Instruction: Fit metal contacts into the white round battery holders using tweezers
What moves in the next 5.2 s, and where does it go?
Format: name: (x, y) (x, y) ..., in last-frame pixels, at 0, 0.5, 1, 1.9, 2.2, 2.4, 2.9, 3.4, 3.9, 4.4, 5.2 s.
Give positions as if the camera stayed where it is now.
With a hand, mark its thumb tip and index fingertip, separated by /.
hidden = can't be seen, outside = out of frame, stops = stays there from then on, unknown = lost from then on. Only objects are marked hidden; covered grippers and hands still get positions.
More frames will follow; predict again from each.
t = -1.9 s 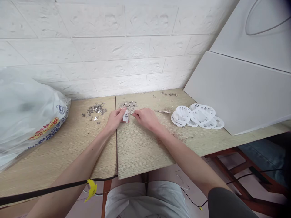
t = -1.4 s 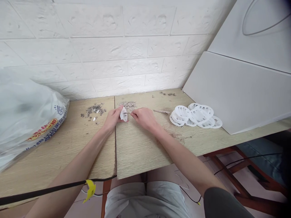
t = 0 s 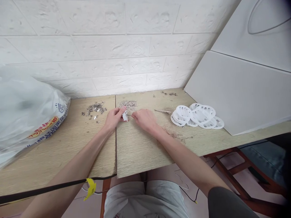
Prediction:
white round battery holder: (125, 116) (125, 115) (125, 114) (127, 111) (130, 113) (129, 113) (131, 112) (131, 118) (132, 122) (134, 122) (134, 124)
thin metal tweezers with dark grip: (131, 116) (131, 115) (133, 115) (135, 110) (136, 109) (135, 109) (136, 112) (135, 110) (136, 112) stops
left hand: (127, 106)/(126, 114) (127, 106)/(127, 114) (126, 105)/(127, 112) (123, 103)/(130, 108) (127, 107)/(132, 108) (130, 110)/(131, 108) (130, 112)/(130, 113) (132, 112)/(131, 112) (132, 117)/(132, 117) (134, 118)/(134, 118) (133, 119)/(133, 120)
right hand: (133, 115)/(136, 119) (136, 116)/(136, 119) (135, 114)/(138, 118) (132, 110)/(132, 114) (131, 110)/(131, 112) (132, 110)/(131, 110) (134, 111)/(134, 112) (134, 112)/(133, 112) (134, 117)/(135, 116) (136, 118)/(138, 117) (137, 119)/(138, 120)

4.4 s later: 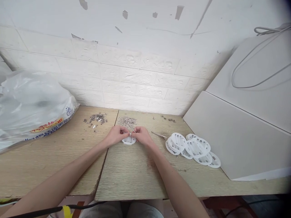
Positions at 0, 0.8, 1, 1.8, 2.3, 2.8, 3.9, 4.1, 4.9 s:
left hand: (130, 135)/(130, 136) (129, 136)/(129, 137) (129, 136)/(128, 137) (129, 136)/(127, 137) (129, 135)/(128, 137) (129, 135)/(128, 137) (130, 136)/(129, 137) (131, 135)/(129, 137) (129, 134)/(130, 128)
right hand: (132, 136)/(134, 135) (132, 137)/(134, 138) (131, 137)/(133, 137) (133, 127)/(131, 126) (134, 127)/(130, 128) (133, 127)/(131, 128) (135, 126)/(132, 126) (133, 128)/(130, 128) (131, 130)/(128, 130)

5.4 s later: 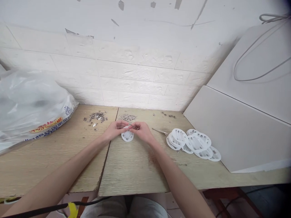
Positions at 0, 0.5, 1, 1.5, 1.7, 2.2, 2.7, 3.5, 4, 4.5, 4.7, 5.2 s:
thin metal tweezers with dark grip: (132, 126) (136, 122) (137, 122) (135, 124) (136, 123) (135, 123) (136, 123) (136, 124) (139, 124) (139, 124) (138, 124) (136, 125)

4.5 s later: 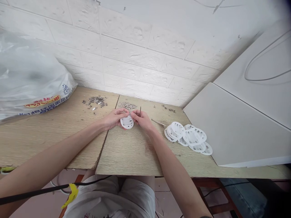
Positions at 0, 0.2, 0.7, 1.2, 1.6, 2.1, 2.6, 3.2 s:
left hand: (130, 115)/(129, 115) (130, 115)/(129, 116) (131, 115)/(129, 116) (131, 114)/(130, 112) (129, 118)/(129, 108) (128, 120)/(132, 108) (130, 123)/(132, 106) (131, 122)/(133, 108)

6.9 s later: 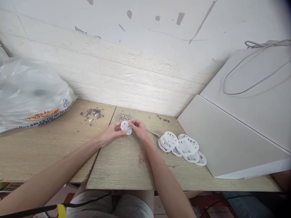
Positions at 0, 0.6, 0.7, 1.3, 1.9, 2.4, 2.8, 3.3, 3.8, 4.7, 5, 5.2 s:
white round battery holder: (126, 127) (126, 129) (126, 129) (125, 130) (123, 129) (116, 129) (114, 129) (115, 129) (115, 130) (117, 127) stops
thin metal tweezers with dark grip: (133, 124) (131, 125) (131, 125) (132, 126) (132, 125) (130, 126) (129, 129) (129, 129) (128, 129) stops
left hand: (129, 131)/(131, 125) (129, 132)/(131, 128) (129, 132)/(131, 129) (129, 135)/(130, 127) (125, 129)/(128, 128) (122, 126)/(122, 125) (120, 127)/(120, 125) (120, 127)/(121, 126) (119, 127)/(121, 126) stops
right hand: (130, 123)/(130, 125) (129, 125)/(129, 129) (129, 126)/(129, 129) (128, 126)/(129, 129) (128, 125)/(128, 128) (128, 126)/(125, 127) (129, 129)/(130, 135) (129, 129)/(128, 135) (128, 129)/(130, 136) stops

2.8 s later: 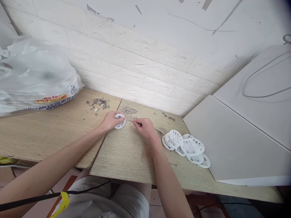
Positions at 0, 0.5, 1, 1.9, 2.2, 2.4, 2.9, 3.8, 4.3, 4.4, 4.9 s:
white round battery holder: (119, 121) (120, 121) (120, 121) (122, 119) (123, 120) (123, 120) (123, 120) stops

